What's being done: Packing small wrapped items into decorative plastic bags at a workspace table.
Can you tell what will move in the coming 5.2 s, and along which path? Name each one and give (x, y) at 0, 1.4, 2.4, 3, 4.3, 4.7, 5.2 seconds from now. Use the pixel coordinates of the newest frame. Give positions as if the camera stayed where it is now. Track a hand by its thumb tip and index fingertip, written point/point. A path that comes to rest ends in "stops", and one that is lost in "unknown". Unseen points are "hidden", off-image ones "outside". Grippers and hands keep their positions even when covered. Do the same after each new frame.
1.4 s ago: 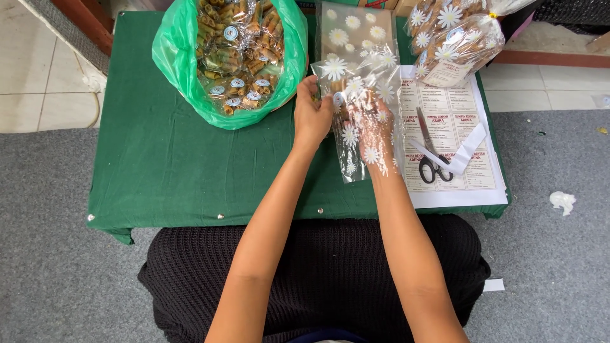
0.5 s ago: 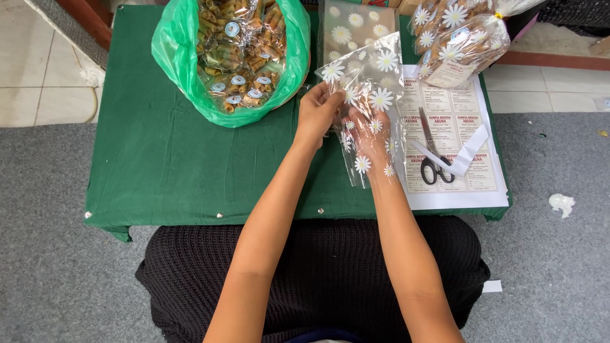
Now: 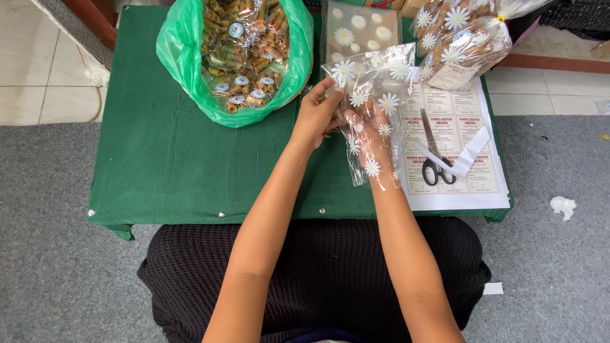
small wrapped snack-roll packet: (347, 105) (343, 104) (351, 93) (342, 93) (344, 89) (346, 92) (348, 96)
left hand: (339, 92)/(330, 82) (354, 95)/(334, 95) (365, 80)/(341, 76) (324, 67)/(335, 53) (342, 57)/(358, 56) (337, 72)/(356, 60) (339, 95)/(353, 90)
right hand: (340, 104)/(352, 89) (344, 113)/(350, 93) (347, 107)/(354, 80) (341, 106)/(345, 93) (344, 103)/(340, 86) (344, 101)/(347, 97) (353, 103)/(347, 97)

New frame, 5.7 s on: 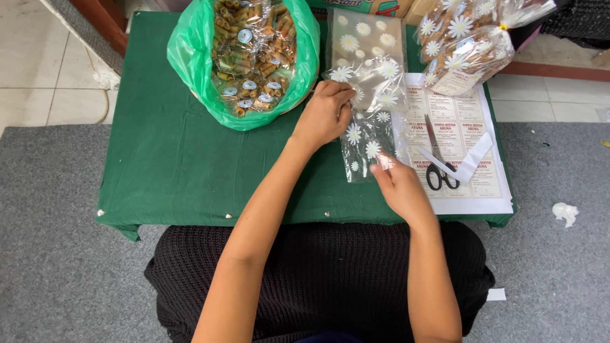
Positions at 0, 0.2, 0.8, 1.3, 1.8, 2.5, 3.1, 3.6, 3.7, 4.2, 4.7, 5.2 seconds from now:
small wrapped snack-roll packet: hidden hidden hidden hidden hidden (265, 55) (300, 68) (306, 65) (304, 58) (271, 66) hidden hidden
left hand: (346, 102)/(355, 95) (348, 104)/(354, 93) (357, 100)/(357, 99) (334, 83)/(334, 77) (237, 79)/(240, 70) (258, 62)/(258, 39) (299, 70)/(299, 71) (308, 73)/(312, 69) (296, 76)/(288, 63) (241, 68)/(254, 59) (255, 70)/(259, 71) (251, 56)/(251, 65)
right hand: (374, 171)/(373, 157) (383, 165)/(379, 164) (296, 104)/(304, 103) (279, 94)/(285, 95) (263, 57)/(257, 52) (277, 47)/(264, 38) (319, 78)/(320, 71) (323, 64)/(322, 53) (319, 58)/(319, 50) (280, 65)/(274, 64) (291, 83)/(279, 77) (292, 81)/(279, 81)

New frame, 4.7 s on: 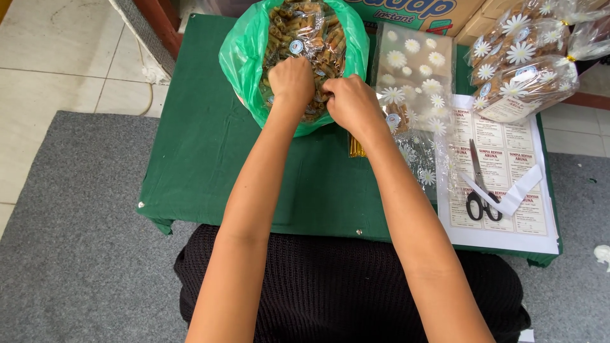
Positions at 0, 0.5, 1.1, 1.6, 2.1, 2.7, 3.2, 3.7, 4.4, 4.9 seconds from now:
small wrapped snack-roll packet: hidden hidden (311, 68) (314, 58) (361, 82) (397, 143) (403, 155) (362, 107) (299, 87) (315, 90)
left hand: (299, 80)/(303, 82) (297, 66)/(297, 76) (287, 66)/(296, 71) (290, 74)/(297, 63) (338, 92)/(350, 82) (376, 162)/(361, 110) (386, 162)/(381, 144) (330, 119)/(328, 100) (287, 98)/(284, 64) (291, 104)/(302, 96)
right hand: (337, 97)/(325, 90) (339, 96)/(324, 94) (333, 98)/(322, 84) (340, 84)/(328, 62) (380, 75)/(379, 70) (415, 149)/(428, 123) (434, 149)/(430, 144) (379, 104)/(377, 97) (313, 83)/(308, 88) (323, 52)/(316, 49)

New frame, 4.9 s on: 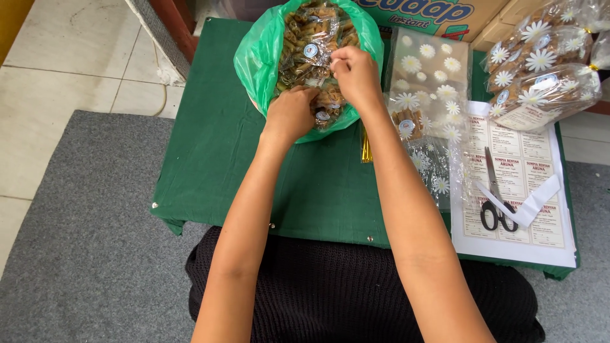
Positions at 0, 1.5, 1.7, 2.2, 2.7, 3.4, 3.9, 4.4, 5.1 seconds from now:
clear daisy-print plastic bag: (429, 145) (429, 145) (429, 145) (429, 145) (431, 154) (435, 157) (432, 157) (430, 142) (419, 143)
small wrapped snack-roll packet: (315, 50) (388, 134) (396, 156) (432, 187) (489, 217) (452, 223) (451, 217) (442, 157) (428, 133)
left hand: (305, 110)/(315, 102) (379, 141)/(377, 127) (388, 160)/(387, 147) (432, 194)/(430, 176) (439, 230)/(449, 191) (438, 202)/(443, 201) (432, 202)/(444, 198) (429, 195)/(441, 190) (414, 195)/(426, 191)
right hand: (338, 59)/(331, 56) (411, 128)/(410, 122) (421, 149)/(424, 147) (455, 197)/(482, 169) (505, 239)/(510, 227) (465, 249)/(458, 239) (450, 246)/(456, 227) (432, 182)/(432, 165) (420, 147)/(428, 136)

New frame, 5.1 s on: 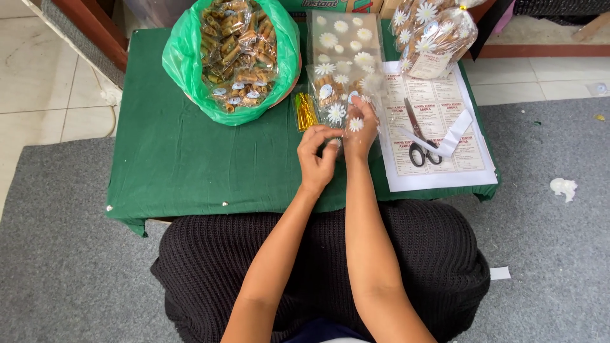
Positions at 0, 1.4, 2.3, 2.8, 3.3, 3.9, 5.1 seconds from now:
small wrapped snack-roll packet: (355, 93) (351, 93) (352, 92) (347, 95) (343, 97) (339, 96) (342, 92)
left hand: (335, 138)/(343, 133) (333, 98)/(329, 83) (330, 109)/(327, 90) (332, 107)/(328, 80) (323, 105)/(324, 78) (317, 103)/(322, 77) (312, 102)/(320, 74)
right hand: (348, 107)/(353, 95) (347, 110)/(342, 105) (351, 105)/(354, 89) (339, 95)/(342, 85) (341, 103)/(338, 86) (334, 101)/(339, 79) (335, 99)/(339, 91)

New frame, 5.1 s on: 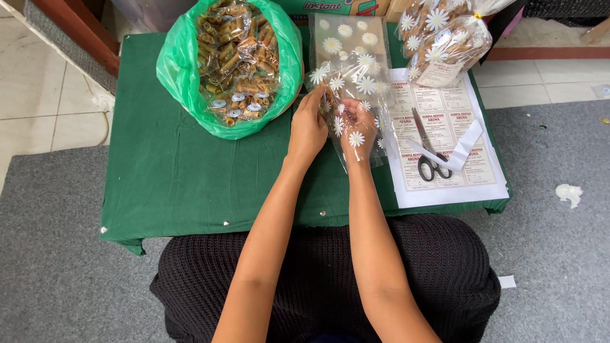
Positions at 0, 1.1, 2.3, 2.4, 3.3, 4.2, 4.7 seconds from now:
clear daisy-print plastic bag: (354, 107) (351, 110) (350, 113) (352, 113) (351, 110) (339, 139) (350, 114)
small wrapped snack-roll packet: hidden hidden hidden hidden (239, 51) (316, 57) (389, 114)
left hand: (315, 114)/(323, 85) (325, 100)/(335, 76) (341, 106)/(344, 89) (342, 105)/(344, 89) (334, 102)/(337, 85) (333, 107)/(339, 92) (342, 109)/(344, 85)
right hand: (338, 110)/(342, 102) (332, 112)/(337, 93) (365, 166)/(360, 152) (375, 154)/(373, 155) (249, 75)/(236, 72) (330, 45)/(323, 37) (415, 107)/(420, 104)

